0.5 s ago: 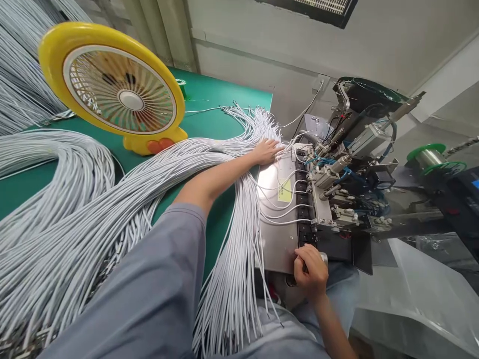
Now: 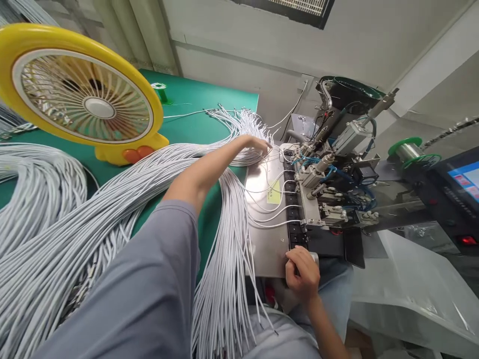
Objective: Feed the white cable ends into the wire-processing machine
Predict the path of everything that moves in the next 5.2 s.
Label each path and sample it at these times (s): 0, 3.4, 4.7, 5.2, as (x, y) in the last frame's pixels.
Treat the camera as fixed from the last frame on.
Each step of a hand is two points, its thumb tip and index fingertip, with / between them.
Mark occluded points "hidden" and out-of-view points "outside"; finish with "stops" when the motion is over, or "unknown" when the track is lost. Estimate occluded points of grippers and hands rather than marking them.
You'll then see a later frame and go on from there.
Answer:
bundle of white cables: (213, 152) (202, 146) hidden hidden
left hand: (266, 153)/(271, 148) (262, 125)/(240, 110) unknown

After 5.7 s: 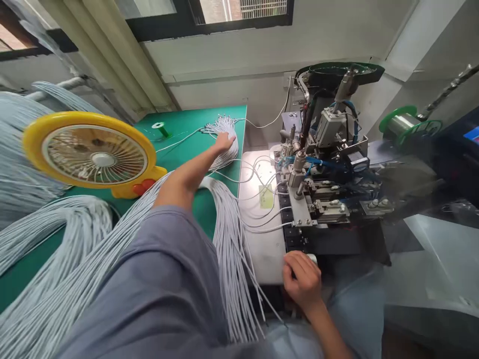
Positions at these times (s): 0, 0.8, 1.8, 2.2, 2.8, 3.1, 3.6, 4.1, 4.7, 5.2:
bundle of white cables: hidden (192, 180) (200, 168) stops
white cable: (258, 284) (249, 261) (261, 288) (307, 250) (308, 240) stops
right hand: (290, 263)/(282, 262) (248, 273)/(244, 263) (275, 296)/(266, 285) (313, 254)/(310, 250) (313, 240)/(311, 240) (312, 239)/(310, 244) (312, 237)/(309, 245) (319, 239)/(314, 238) (312, 237)/(312, 240) (313, 235)/(313, 240)

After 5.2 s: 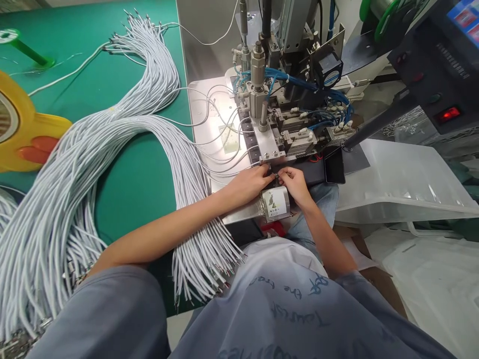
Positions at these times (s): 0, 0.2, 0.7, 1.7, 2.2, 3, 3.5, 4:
white cable: (273, 176) (270, 177) (260, 168) (246, 151) stops
left hand: (264, 180)/(272, 177) (258, 182)/(261, 183) (251, 178)/(254, 175) (272, 181)/(277, 181) (271, 176)/(276, 175) (265, 174)/(266, 177) (268, 176)/(268, 178) (267, 178)/(266, 179)
right hand: (278, 171)/(279, 176) (276, 171)/(280, 179) (286, 191)/(283, 199) (277, 180)/(276, 182) (276, 174)/(272, 173) (274, 171)/(272, 178) (276, 169)/(271, 174) (279, 174)/(276, 176)

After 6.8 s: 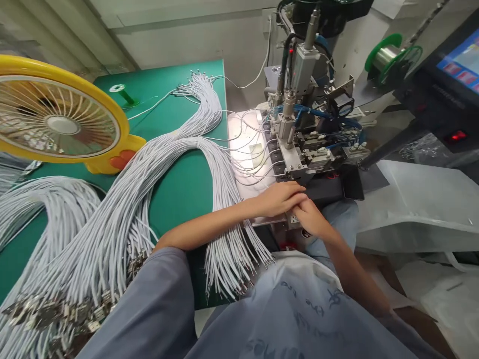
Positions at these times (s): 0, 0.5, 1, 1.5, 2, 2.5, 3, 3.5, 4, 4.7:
white cable: (293, 204) (305, 192) (304, 189) (304, 190) (302, 189) (301, 189) (296, 184) stops
left hand: (306, 197)/(309, 194) (304, 192)/(308, 192) (302, 190)/(305, 194) (301, 192)/(305, 195) (301, 192)/(303, 195) (299, 191)/(300, 196) (286, 187)/(286, 191) (284, 190)/(291, 190) (286, 188)/(293, 188) (288, 189)/(293, 189)
right hand: (288, 204)/(284, 209) (306, 192)/(308, 192) (307, 187)/(303, 189) (306, 186)/(302, 189) (306, 185)/(304, 195) (306, 183)/(303, 193) (304, 183)/(301, 185) (300, 183)/(300, 187) stops

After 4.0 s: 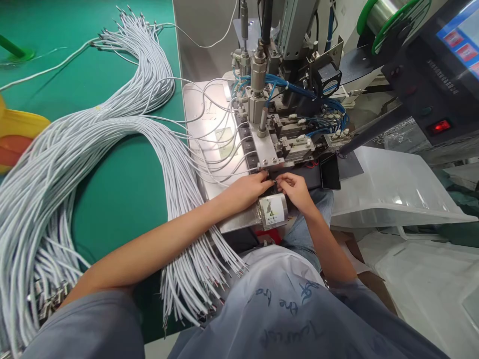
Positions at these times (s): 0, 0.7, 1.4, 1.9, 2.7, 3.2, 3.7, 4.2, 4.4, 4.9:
white cable: (273, 182) (274, 181) (266, 186) (268, 187) (245, 173) stops
white cable: hidden hidden hidden (233, 245) (284, 198) (283, 197) (281, 192) (274, 183) stops
left hand: (260, 187)/(269, 185) (263, 187)/(268, 187) (251, 188)/(250, 194) (265, 193)/(263, 196) (281, 198)/(286, 196) (281, 199)/(287, 202) (267, 194)/(274, 196) (263, 187)/(265, 190) (262, 188)/(263, 191) (260, 189)/(273, 184)
right hand: (277, 181)/(277, 183) (275, 180)/(276, 182) (288, 176)/(288, 183) (231, 247)/(229, 249) (287, 200)/(291, 193) (289, 196)/(284, 199) (283, 192)/(286, 207) (284, 182)/(279, 183) (279, 181)/(277, 184) (276, 179)/(277, 185)

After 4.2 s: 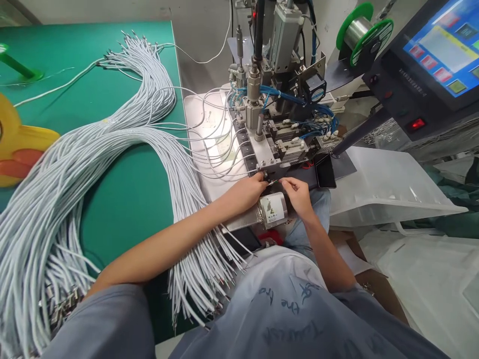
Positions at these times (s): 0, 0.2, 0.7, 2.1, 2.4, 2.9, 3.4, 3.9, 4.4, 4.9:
white cable: (272, 182) (271, 183) (271, 182) (254, 176) (247, 175) stops
white cable: hidden hidden hidden hidden (244, 233) (280, 191) (278, 191) (275, 187) (277, 184) (272, 182)
left hand: (262, 187)/(264, 191) (261, 188)/(262, 191) (259, 190)/(271, 184) (247, 187)/(252, 176) (283, 204)/(282, 206) (276, 191)/(280, 195) (274, 193)/(275, 198) (263, 189)/(267, 194) (271, 191)/(277, 192) (260, 187)/(266, 186)
right hand: (282, 181)/(277, 183) (277, 181)/(275, 184) (274, 180)/(275, 185) (261, 219)/(259, 222) (249, 238)/(247, 244) (284, 190)/(282, 189) (280, 190)/(277, 195) (279, 187)/(278, 198) (280, 183)/(277, 192) (277, 180)/(275, 183)

